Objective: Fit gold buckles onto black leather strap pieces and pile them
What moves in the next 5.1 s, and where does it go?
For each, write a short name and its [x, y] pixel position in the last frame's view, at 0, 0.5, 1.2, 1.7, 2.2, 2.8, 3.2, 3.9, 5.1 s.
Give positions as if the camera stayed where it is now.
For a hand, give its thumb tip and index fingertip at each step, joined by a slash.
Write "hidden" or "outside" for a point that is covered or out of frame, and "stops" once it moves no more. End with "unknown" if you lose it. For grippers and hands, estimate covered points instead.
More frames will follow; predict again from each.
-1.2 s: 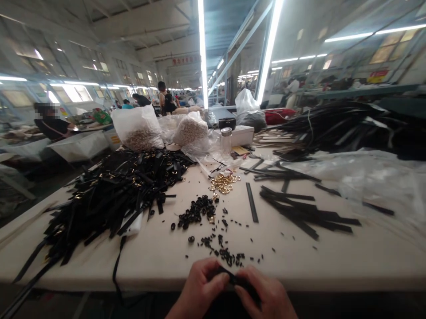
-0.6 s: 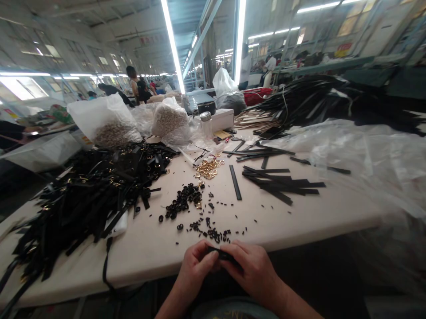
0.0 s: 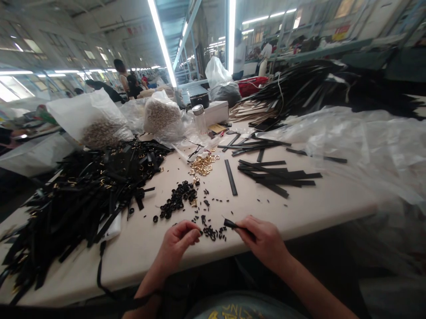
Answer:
black leather strap: [234, 226] [239, 216] [238, 216] [239, 216] [239, 217] [239, 216] [239, 217] [239, 216] [232, 218]
gold buckle: hidden hidden hidden hidden hidden [201, 188] [204, 190] [210, 192] [223, 210]
handful of gold buckles: [201, 168] [201, 168] [221, 183] [219, 196] stops
left hand: [198, 229]/[198, 233] [194, 171]/[192, 168] [224, 196]/[225, 183] [211, 199]/[214, 196] [207, 193]/[205, 186] [202, 191]/[201, 186] [201, 191]/[200, 189] [208, 195]/[208, 192] [223, 209]/[218, 216]
right hand: [239, 227]/[237, 231] [241, 219]/[241, 220] [240, 220]/[240, 220] [240, 220]/[240, 220] [241, 220]/[240, 219] [240, 220]/[239, 219] [241, 220]/[240, 219] [241, 220]/[239, 218] [230, 222]/[231, 220]

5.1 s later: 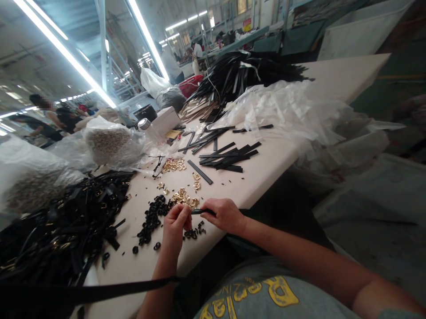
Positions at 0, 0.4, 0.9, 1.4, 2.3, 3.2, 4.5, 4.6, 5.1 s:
gold buckle: [190, 208] [192, 205] [192, 208] [193, 208] [196, 210] [198, 207] [203, 208] [202, 209] [200, 217]
left hand: [188, 207]/[188, 216] [190, 208]/[188, 213] [196, 211]/[195, 219] [190, 208]/[188, 221] [193, 204]/[195, 218] [194, 208]/[196, 219] [200, 216]/[195, 213] [200, 218]/[195, 212] [195, 223]/[194, 221]
right hand: [202, 215]/[202, 212] [205, 211]/[204, 209] [207, 211]/[205, 210] [207, 214]/[209, 212] [205, 217]/[209, 215] [208, 210]/[209, 209] [205, 212]/[206, 212] [204, 213]/[205, 212] [201, 217]/[204, 221]

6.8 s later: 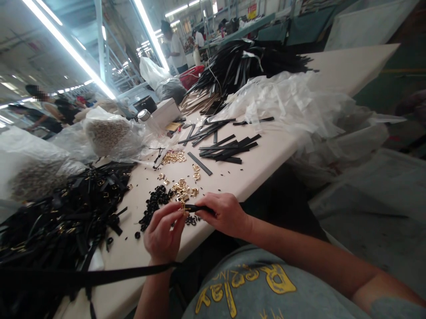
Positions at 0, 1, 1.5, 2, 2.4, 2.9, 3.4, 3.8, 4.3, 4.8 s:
black leather strap: [195, 208] [199, 211] [199, 215] [199, 219] [195, 219] [194, 221] [198, 223] [199, 215] [205, 216] [201, 227]
gold buckle: [183, 208] [195, 211] [196, 214] [196, 217] [202, 223] [201, 225] [200, 222] [203, 213] [200, 217] [198, 231]

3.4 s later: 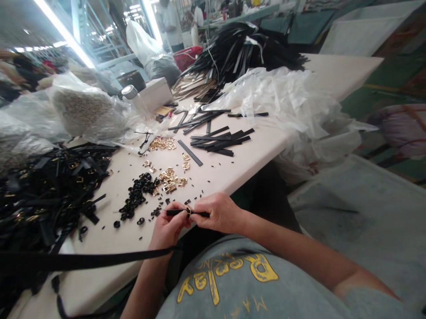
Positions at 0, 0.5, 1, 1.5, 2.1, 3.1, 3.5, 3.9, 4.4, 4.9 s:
black leather strap: [186, 213] [188, 205] [194, 206] [189, 217] [178, 191] [184, 162] [181, 164] [181, 168] [181, 169] [178, 172]
gold buckle: [188, 212] [192, 203] [189, 207] [186, 221] [175, 200] [191, 176] hidden hidden hidden hidden
right hand: [193, 215]/[203, 221] [193, 208]/[200, 216] [194, 211]/[198, 217] [192, 222]/[196, 221] [178, 201]/[183, 198] [189, 175]/[190, 182] [189, 179]/[191, 185] [189, 182]/[192, 188] [189, 183]/[192, 189] [183, 187]/[188, 193]

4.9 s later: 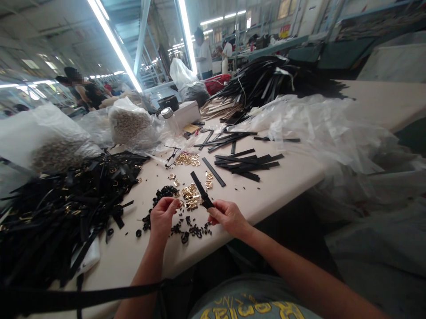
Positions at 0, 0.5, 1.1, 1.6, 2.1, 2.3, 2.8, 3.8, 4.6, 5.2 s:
black leather strap: [202, 191] [211, 181] [210, 182] [210, 183] [190, 184] [186, 186] [191, 201] [195, 203] [187, 219] [192, 217]
small black keeper loop: hidden hidden hidden [161, 192] [185, 201] [188, 202] [198, 214] [208, 220] hidden hidden
left hand: [178, 199]/[176, 202] [186, 199]/[184, 203] [173, 191]/[173, 189] [167, 190]/[166, 191] [184, 201]/[185, 202] [187, 203]/[185, 203] [195, 218]/[195, 215] [205, 227]/[207, 223] [198, 221]/[195, 215] [199, 217]/[203, 216]
right hand: [207, 209]/[210, 216] [217, 199]/[218, 204] [217, 202]/[218, 206] [215, 202]/[217, 207] [196, 203]/[197, 209] [195, 206]/[197, 212] [202, 220]/[204, 224] [204, 230]/[203, 230] [205, 223]/[205, 229] [202, 228]/[210, 237]

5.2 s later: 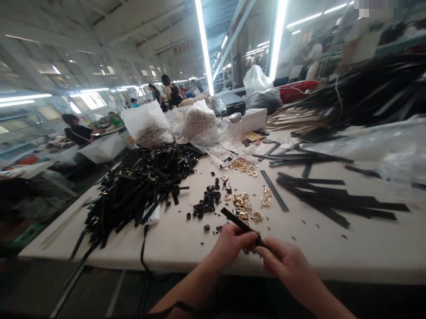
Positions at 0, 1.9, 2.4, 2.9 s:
black leather strap: [274, 191] [271, 189] [268, 192] [251, 239]
left hand: [258, 234]/[258, 235] [145, 194]/[153, 192] [217, 213]/[214, 203] [227, 217]/[228, 210]
right hand: [257, 247]/[262, 261] [279, 204]/[286, 207] [287, 205]/[290, 210] [283, 258]/[286, 262]

